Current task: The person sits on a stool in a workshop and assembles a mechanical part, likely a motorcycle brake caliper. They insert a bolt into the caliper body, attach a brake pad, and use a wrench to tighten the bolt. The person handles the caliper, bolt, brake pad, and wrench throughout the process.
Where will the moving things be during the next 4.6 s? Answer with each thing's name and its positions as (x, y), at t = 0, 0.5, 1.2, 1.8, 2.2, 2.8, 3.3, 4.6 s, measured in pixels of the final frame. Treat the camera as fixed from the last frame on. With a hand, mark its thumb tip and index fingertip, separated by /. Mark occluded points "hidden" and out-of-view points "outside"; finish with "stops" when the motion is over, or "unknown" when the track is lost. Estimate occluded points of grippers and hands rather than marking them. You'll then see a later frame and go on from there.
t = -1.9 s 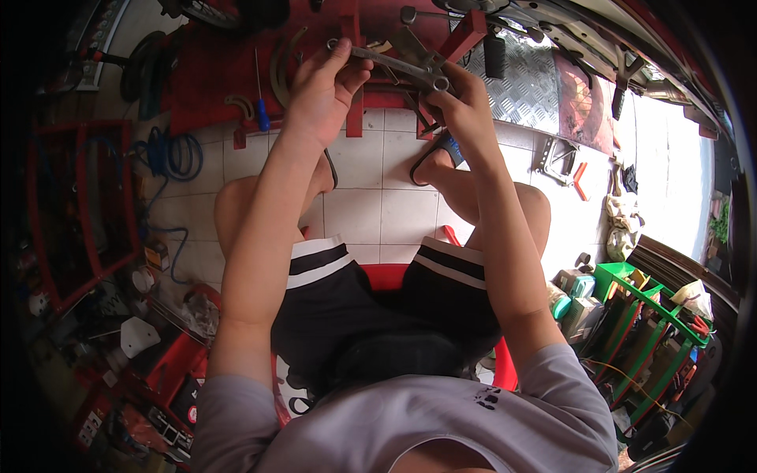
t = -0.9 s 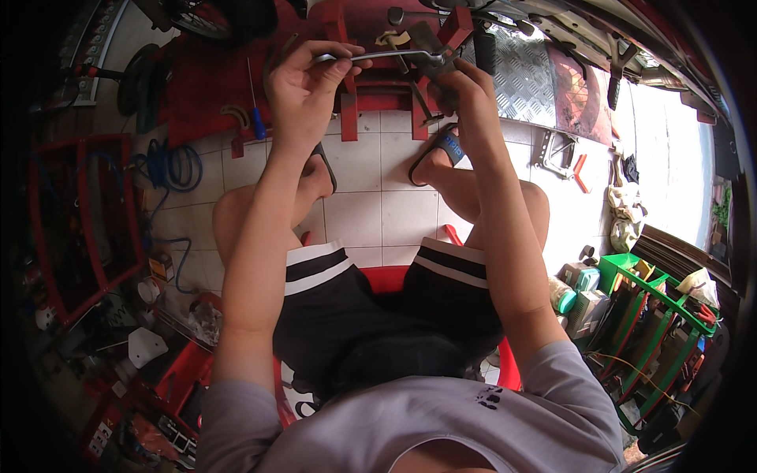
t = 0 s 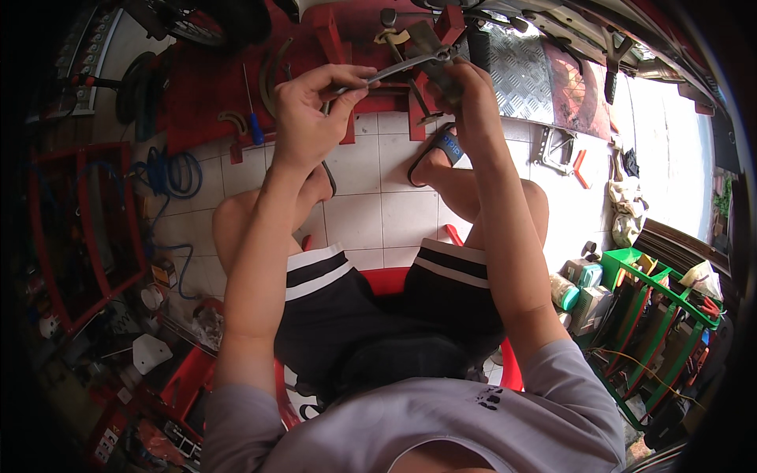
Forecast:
silver ring wrench: (390, 71) (385, 72) (369, 88) (339, 84) (349, 84) (397, 85) (443, 91) (359, 89)
metal caliper bracket with bolts: (433, 64) (431, 64) (412, 73) (385, 101) (372, 124) (344, 100) (441, 39) (376, 133)
left hand: (361, 88)/(365, 83) (351, 85)/(357, 80) (337, 89)/(336, 92) (306, 64)/(302, 64) (333, 50)/(328, 37) (452, 134)/(463, 102) (443, 169)/(452, 155) (361, 56)/(354, 36)
right hand: (449, 65)/(433, 69) (451, 60)/(433, 70) (429, 68)/(419, 78) (405, 87)/(400, 96) (397, 94)/(389, 119) (411, 81)/(378, 93) (472, 38)/(433, 42) (394, 85)/(363, 140)

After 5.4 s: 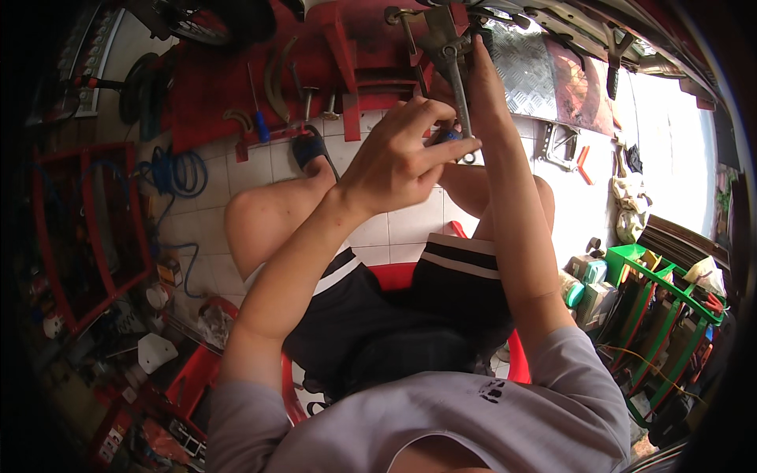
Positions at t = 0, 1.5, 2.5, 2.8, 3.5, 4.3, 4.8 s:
silver ring wrench: (460, 101) hidden (385, 168) (377, 150) (376, 148) (361, 146) (355, 85)
metal caliper bracket with bolts: (444, 45) (411, 58) (441, 41) (429, 58) (403, 65) stops
left hand: (441, 151)/(450, 146) (393, 218)/(389, 221) (394, 156)/(396, 156) (398, 74)/(404, 99) (388, 69)/(394, 84) (386, 67)/(392, 81) (383, 64)/(380, 78)
right hand: (474, 36)/(435, 55) (424, 98)/(437, 84) (440, 67)/(448, 57) (456, 59)/(439, 60) (425, 60)/(403, 70) (426, 58)/(393, 71) (431, 63)/(416, 69)

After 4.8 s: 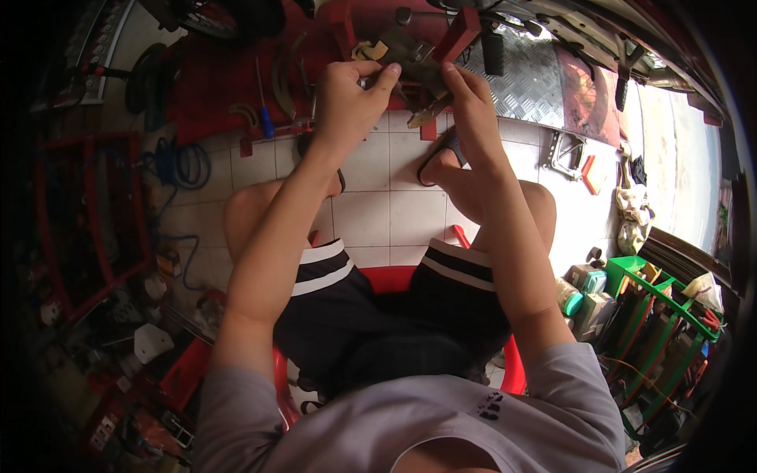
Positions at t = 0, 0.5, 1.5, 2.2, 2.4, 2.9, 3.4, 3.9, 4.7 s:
silver ring wrench: (363, 85) (361, 115) (394, 59) (395, 85) (402, 77) (397, 76) (397, 78) (398, 79) (391, 80)
metal caliper bracket with bolts: (414, 69) (408, 87) (432, 89) (437, 82) (430, 68) (416, 62) (410, 68) (414, 61) (416, 74)
left hand: (393, 66)/(388, 79) (364, 79)/(374, 68) (377, 60)/(386, 52) (403, 83)/(402, 86) (400, 80)/(402, 95) (396, 76)/(399, 102) (393, 80)/(396, 103) (407, 82)/(401, 100) (389, 79)/(377, 97)
right hand: (441, 66)/(425, 72) (423, 81)/(408, 77) (448, 73)/(433, 77) (455, 68)/(440, 67) (449, 68)/(435, 72) (442, 71)/(437, 72) (430, 71)/(431, 80) (433, 69)/(436, 75) (446, 68)/(440, 78)

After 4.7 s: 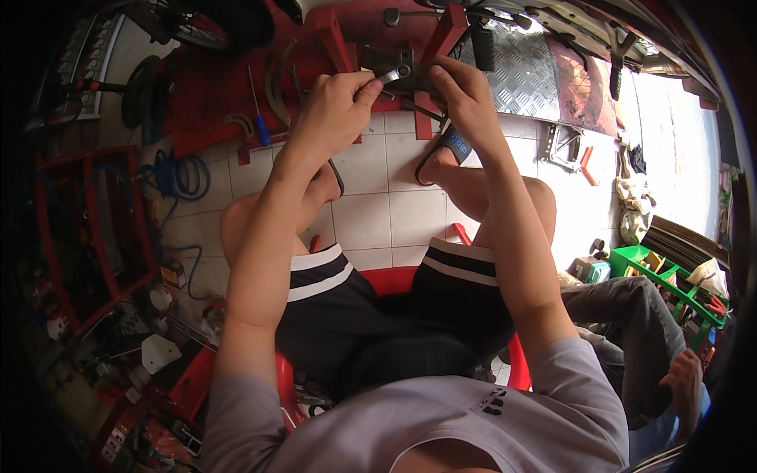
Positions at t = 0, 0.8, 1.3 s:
silver ring wrench: (381, 82) (383, 77) (360, 75)
metal caliper bracket with bolts: (406, 74) (396, 63) (408, 58)
left hand: (378, 81)/(367, 99) (383, 77)/(378, 107) (388, 65)/(386, 84)
right hand: (435, 67)/(430, 77) (414, 74)/(419, 81) (433, 63)/(429, 67)

